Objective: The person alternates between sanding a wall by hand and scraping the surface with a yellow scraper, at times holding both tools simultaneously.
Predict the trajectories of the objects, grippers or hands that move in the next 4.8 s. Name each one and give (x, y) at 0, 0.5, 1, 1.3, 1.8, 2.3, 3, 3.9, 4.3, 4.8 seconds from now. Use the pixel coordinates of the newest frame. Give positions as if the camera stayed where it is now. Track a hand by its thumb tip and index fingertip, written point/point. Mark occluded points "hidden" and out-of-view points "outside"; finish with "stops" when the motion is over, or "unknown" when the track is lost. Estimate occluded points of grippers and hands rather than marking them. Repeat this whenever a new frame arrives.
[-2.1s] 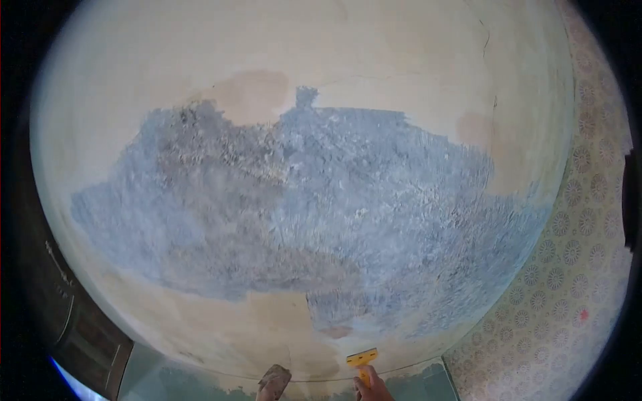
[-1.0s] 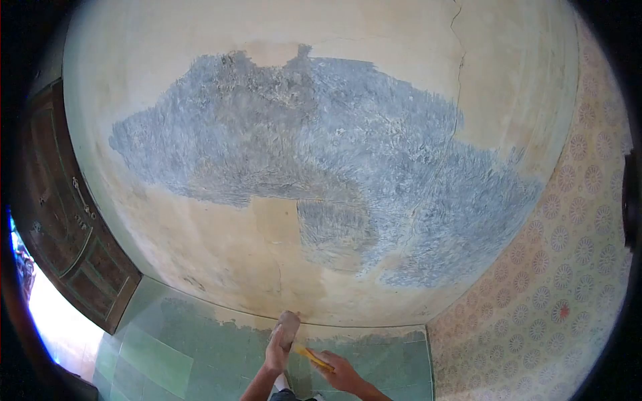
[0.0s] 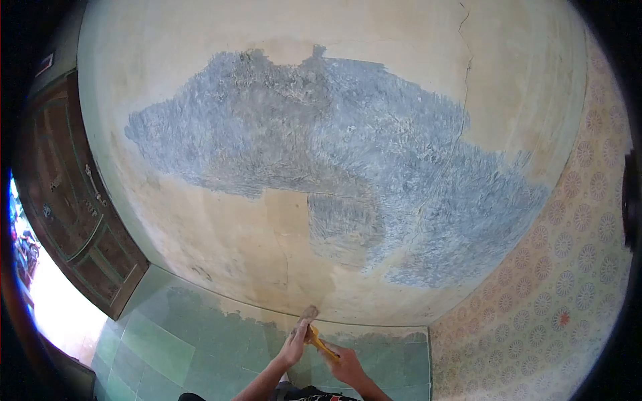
yellow scraper: (322, 345) (340, 344) (330, 353) (334, 347) (335, 345) (325, 355) (334, 348) (338, 286) (360, 262) (355, 237)
grey piece of sandpaper: (308, 318) (321, 331) (318, 325) (315, 329) (319, 332) (313, 324) (323, 332) (286, 168) (343, 67) (328, 66)
left hand: (301, 325)/(308, 317) (313, 333)/(326, 325) (311, 323)/(323, 316) (314, 335)/(325, 326) (313, 335)/(326, 324) (312, 331)/(319, 320) (320, 335)/(334, 327) (286, 170)/(287, 153) (352, 78)/(352, 54) (340, 81)/(342, 57)
right hand: (322, 351)/(324, 339) (338, 351)/(338, 342) (335, 359)/(332, 353) (336, 354)/(338, 346) (335, 354)/(337, 342) (330, 360)/(330, 348) (340, 358)/(336, 359) (342, 299)/(339, 300) (361, 272)/(358, 274) (357, 244)/(356, 244)

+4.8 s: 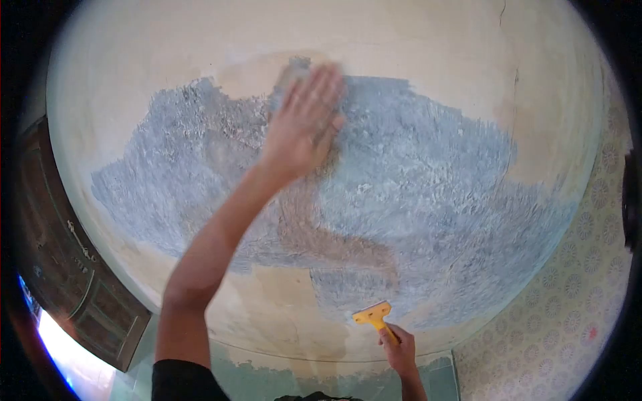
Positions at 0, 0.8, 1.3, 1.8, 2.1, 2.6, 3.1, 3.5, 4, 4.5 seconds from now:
yellow scraper: (377, 321) (396, 335) (414, 343) (441, 356) (450, 359) (433, 350) (430, 186) (346, 13) (350, 17) (351, 19)
grey piece of sandpaper: (319, 92) (251, 50) (334, 99) (282, 70) (279, 61) (350, 73) (259, 76) (225, 69) (297, 77) (195, 84)
left hand: (342, 117)/(340, 73) (317, 54)/(306, 19) (331, 97)/(324, 58) (311, 83)/(308, 49) (335, 71)/(333, 35) (364, 96)/(367, 57) (306, 84)/(301, 47) (271, 73)/(260, 39) (308, 96)/(314, 63) (228, 85)/(224, 55)
right hand: (382, 330)/(379, 327) (403, 343)/(399, 342) (422, 351)/(417, 349) (446, 364)/(440, 362) (454, 369)/(450, 363) (442, 356)/(436, 354) (432, 208)/(435, 189) (372, 32)/(385, 18) stops

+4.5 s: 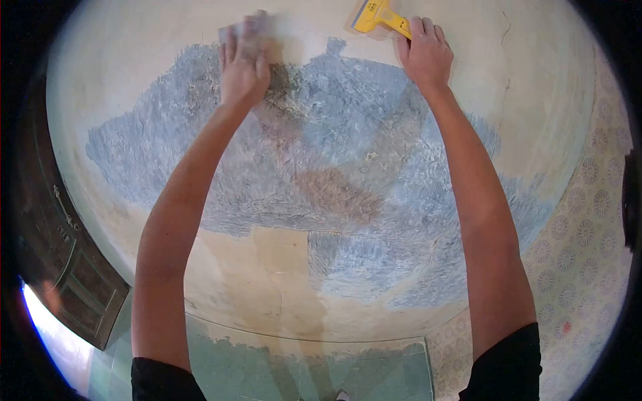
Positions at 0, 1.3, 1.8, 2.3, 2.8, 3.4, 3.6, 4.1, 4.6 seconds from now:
yellow scraper: (384, 17) (416, 22) (383, 110) (368, 94) (364, 91) stops
grey piece of sandpaper: (241, 42) (332, 155) (340, 129) (326, 127) (315, 137) (307, 130) stops
left hand: (272, 49)/(272, 23) (350, 152)/(335, 143) (350, 126)/(347, 105) (340, 103)/(367, 81) (330, 107)/(359, 89) (335, 99)/(360, 80) stops
right hand: (399, 33)/(411, 23) (409, 33)/(424, 24) (396, 123)/(398, 116) (366, 103)/(360, 102) (383, 92)/(358, 106) (411, 92)/(362, 105) (416, 94)/(365, 105) stops

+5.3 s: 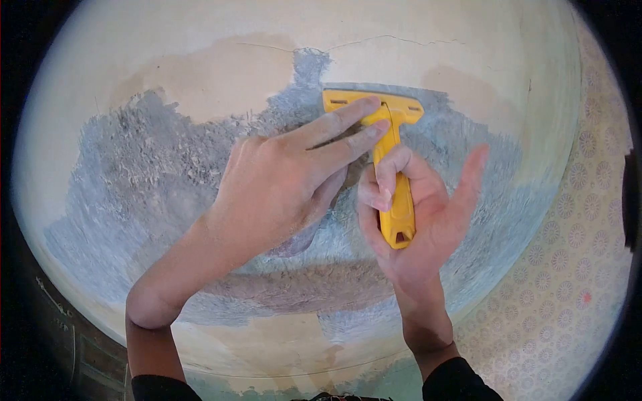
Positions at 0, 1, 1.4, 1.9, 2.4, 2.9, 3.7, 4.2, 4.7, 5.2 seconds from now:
right hand: (483, 146)/(396, 194) (481, 136)/(397, 190) (478, 134)/(393, 189) (486, 135)/(394, 188) (483, 136)/(393, 184) (482, 134)/(389, 182) (478, 135)/(392, 185) (483, 137)/(397, 191) (476, 137)/(396, 187) (481, 134)/(400, 187)

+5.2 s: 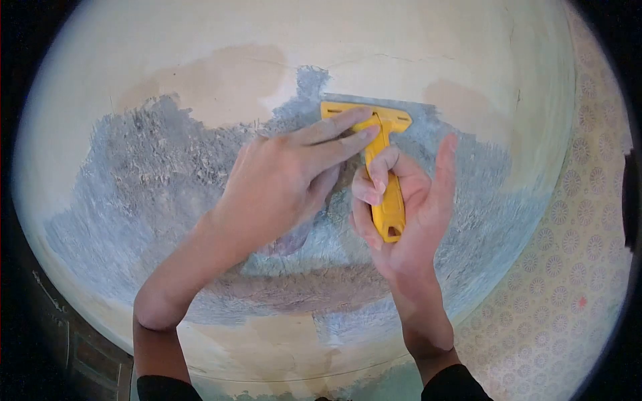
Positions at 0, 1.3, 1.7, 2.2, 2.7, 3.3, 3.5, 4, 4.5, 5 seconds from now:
right hand: (461, 141)/(387, 188) (455, 130)/(380, 174) (457, 134)/(383, 181) (467, 134)/(390, 184) (455, 132)/(379, 176) (452, 135)/(379, 183) (455, 134)/(380, 187) (457, 132)/(381, 178) (458, 133)/(380, 180) (459, 134)/(387, 182)

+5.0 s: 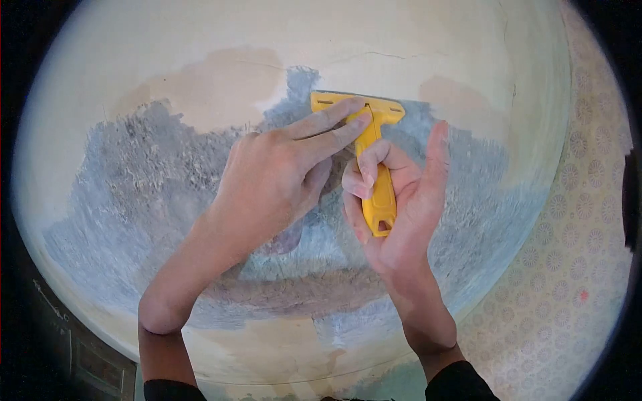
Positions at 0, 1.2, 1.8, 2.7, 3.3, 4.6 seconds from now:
right hand: (454, 131)/(380, 182) (449, 129)/(370, 182) (441, 135)/(367, 186) (442, 131)/(373, 182) (434, 120)/(362, 175) (451, 124)/(373, 180)

